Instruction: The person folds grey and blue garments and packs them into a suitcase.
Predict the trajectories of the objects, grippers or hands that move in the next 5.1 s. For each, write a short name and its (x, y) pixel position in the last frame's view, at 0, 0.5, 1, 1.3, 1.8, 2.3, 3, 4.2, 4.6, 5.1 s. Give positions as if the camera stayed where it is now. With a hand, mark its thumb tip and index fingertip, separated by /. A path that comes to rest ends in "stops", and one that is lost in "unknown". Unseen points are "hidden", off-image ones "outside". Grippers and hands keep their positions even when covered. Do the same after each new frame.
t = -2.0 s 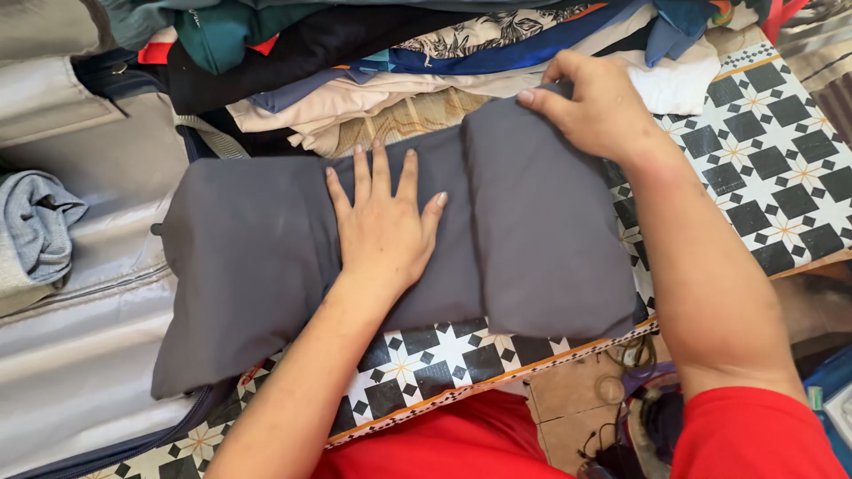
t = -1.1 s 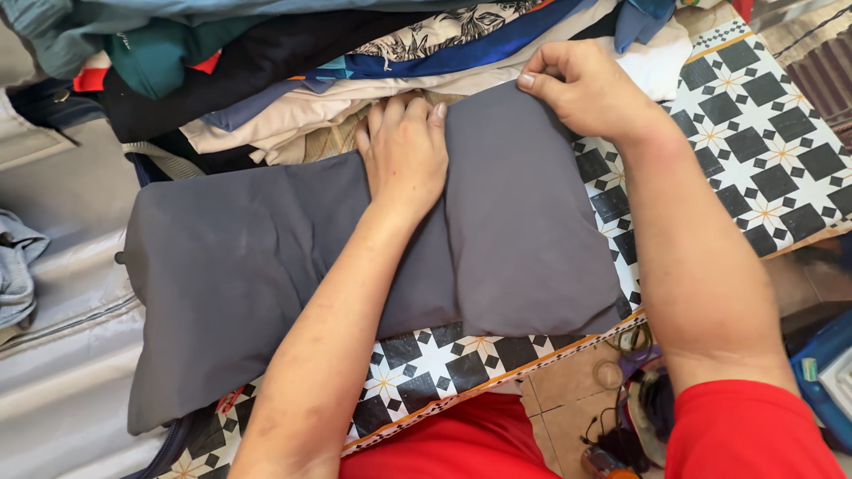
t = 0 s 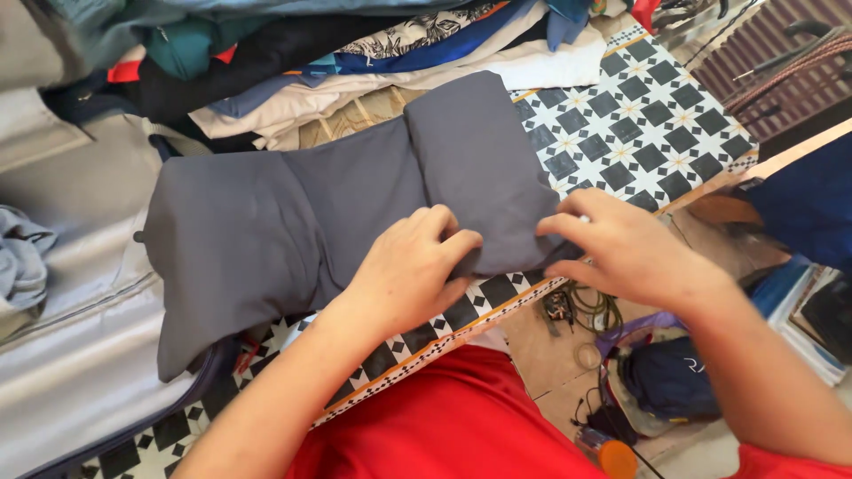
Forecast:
left hand: (463, 280)/(474, 244) (482, 295)/(486, 273) (474, 253)/(472, 249) (463, 257)/(471, 253) (461, 257)/(471, 253) (464, 259)/(471, 256) (474, 265)/(476, 255) (473, 280)/(474, 269) (422, 225)/(394, 171) (461, 222)/(439, 178)
right hand: (556, 271)/(543, 229) (550, 258)/(544, 251) (564, 247)/(563, 234) (582, 260)/(564, 238) (568, 233)/(574, 225) (556, 255)/(555, 226) (557, 246)/(549, 224) (479, 231)/(462, 210) (441, 266)/(443, 224) (461, 156)/(454, 132)

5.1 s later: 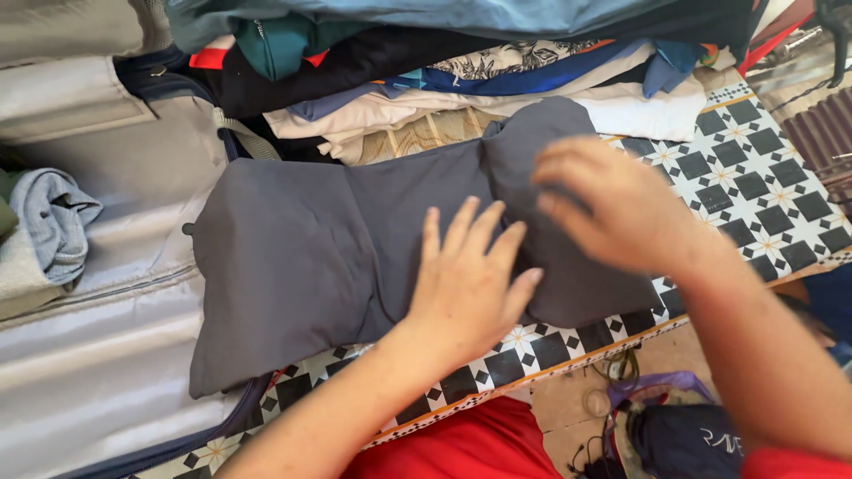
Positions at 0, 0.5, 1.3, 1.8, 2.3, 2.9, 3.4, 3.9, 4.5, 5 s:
dark grey garment: (419, 246) (427, 260) (434, 258) (438, 262) (435, 253) (420, 255) (413, 253) (423, 252) (416, 256) (418, 247)
left hand: (533, 277)/(516, 224) (529, 129)/(505, 129) (575, 148)/(547, 114) (615, 229)/(566, 148) (599, 214)/(554, 142) (589, 219)/(547, 145) (573, 200)/(547, 148) (559, 195)/(551, 154) (557, 191)/(548, 152) (520, 204)/(512, 166)
right hand: (548, 207)/(546, 180) (563, 122)/(569, 118) (570, 119)/(564, 109) (586, 109)/(575, 80) (558, 138)/(544, 102) (586, 222)/(589, 166) (544, 290)/(585, 214) (548, 291)/(585, 221) (544, 286)/(578, 216) (539, 288)/(548, 221)

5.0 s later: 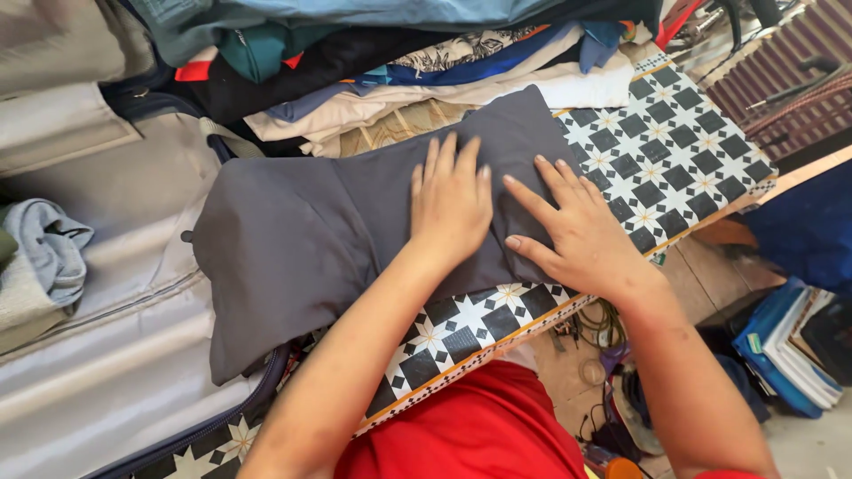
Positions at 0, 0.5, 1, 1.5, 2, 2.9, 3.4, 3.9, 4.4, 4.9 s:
dark grey garment: (399, 224) (402, 228) (400, 227) (399, 228) (403, 235) (432, 219) (393, 228) (396, 222) (391, 224) (395, 219)
left hand: (485, 173)/(473, 141) (461, 220)/(441, 178) (460, 218)/(439, 177) (461, 217)/(441, 177) (461, 221)/(441, 180) (506, 226)/(491, 190) (426, 185)/(404, 156) (432, 188)/(406, 155) (488, 308)/(482, 250) (466, 288)/(465, 287)
right hand: (512, 241)/(510, 181) (465, 191)/(460, 148) (456, 191)/(461, 145) (459, 165)/(467, 115) (538, 151)/(569, 108) (589, 151)/(570, 110) (437, 302)/(429, 240) (432, 317)/(432, 248) (534, 290)/(509, 243) (525, 267)/(532, 263)

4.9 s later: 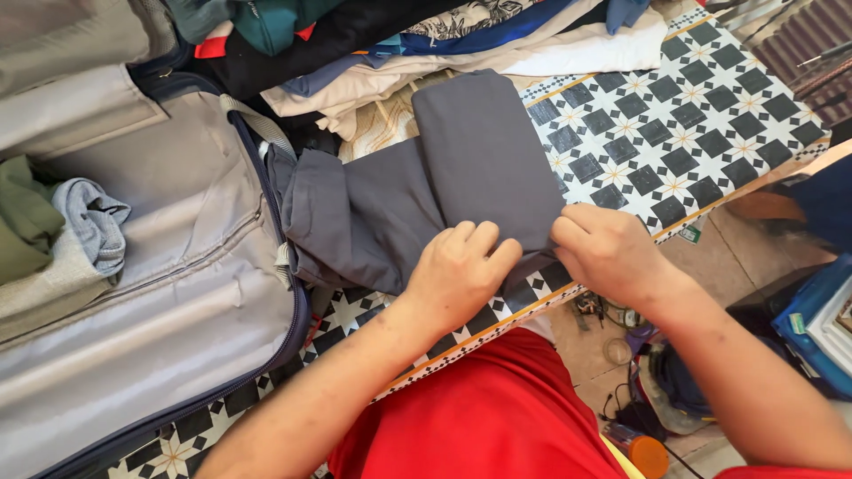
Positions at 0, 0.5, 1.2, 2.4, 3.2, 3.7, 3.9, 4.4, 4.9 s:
left hand: (498, 263)/(498, 261) (470, 287)/(496, 246) (490, 271)/(491, 264) (480, 267)/(483, 258) (481, 273)/(487, 263) (486, 273)/(488, 264) (488, 275)/(491, 262) (493, 276)/(495, 261) (494, 272)/(494, 261)
right hand: (559, 243)/(567, 239) (563, 255)/(551, 237) (562, 259)/(553, 244) (569, 263)/(575, 239) (571, 255)/(562, 228) (567, 236)/(555, 203) (473, 135)/(468, 102) (428, 99)/(438, 92) (489, 87)/(494, 88)

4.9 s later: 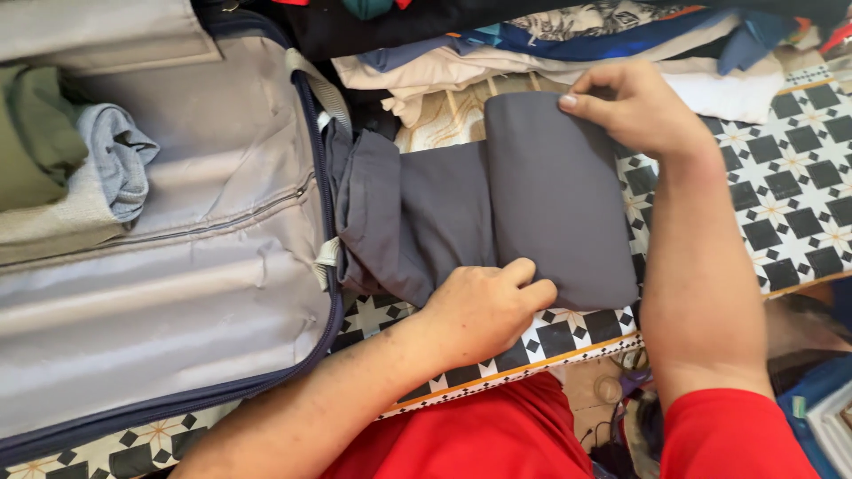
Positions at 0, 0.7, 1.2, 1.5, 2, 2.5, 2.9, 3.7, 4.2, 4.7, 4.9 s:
dark grey garment: (489, 210) (491, 216) (491, 215) (492, 215) (492, 215) (495, 219) (489, 219) (499, 221) (495, 217) (511, 218) (559, 215)
left hand: (532, 311)/(536, 301) (531, 311)/(539, 303) (530, 311)/(541, 304) (532, 310)/(541, 304) (532, 312)/(539, 305) (533, 316)/(539, 306) (534, 320)/(541, 308) (491, 239)/(480, 188) (504, 267)/(492, 200) (522, 270)/(505, 201) (541, 274)/(519, 200)
right hand: (567, 105)/(570, 106) (531, 100)/(541, 100) (544, 106)/(565, 105) (542, 105)/(564, 102) (552, 95)/(557, 94) (526, 112)/(518, 91) (506, 133)/(493, 106) (510, 323)/(516, 301) (601, 213)/(625, 157) (613, 211)/(632, 136) (680, 200)/(704, 130)

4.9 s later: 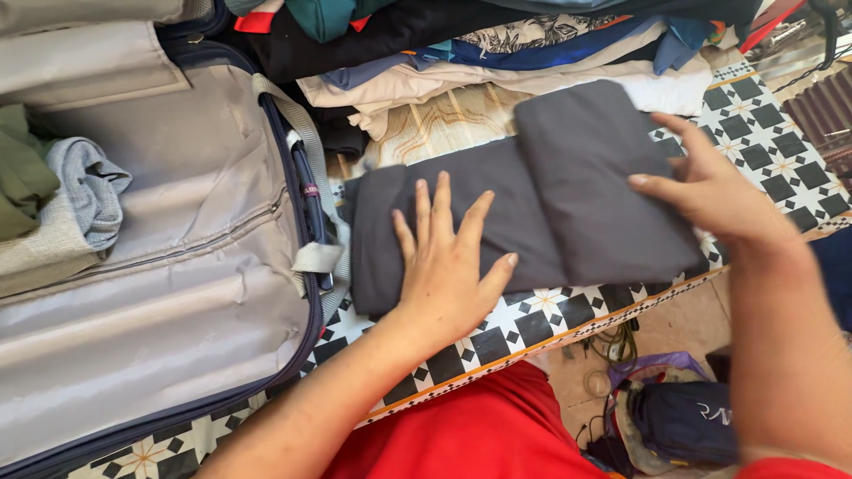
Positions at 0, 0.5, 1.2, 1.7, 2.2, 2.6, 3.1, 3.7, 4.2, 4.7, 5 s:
dark grey garment: (526, 206) (557, 201) (559, 202) (554, 200) (555, 200) (556, 202) (569, 202) (577, 195) (493, 211) stops
left hand: (512, 262)/(485, 193) (504, 265)/(473, 198) (514, 251)/(481, 182) (552, 230)/(525, 169) (535, 226)/(510, 166) unknown
right hand: (635, 184)/(650, 119) (667, 194)/(686, 135) (613, 257)/(603, 195) (579, 165)/(598, 101) (588, 212)/(608, 146) (607, 204)/(622, 147) (663, 187)/(696, 119) (643, 184)/(647, 119) (529, 289)/(506, 217) (526, 308)/(519, 232) (571, 292)/(554, 253)

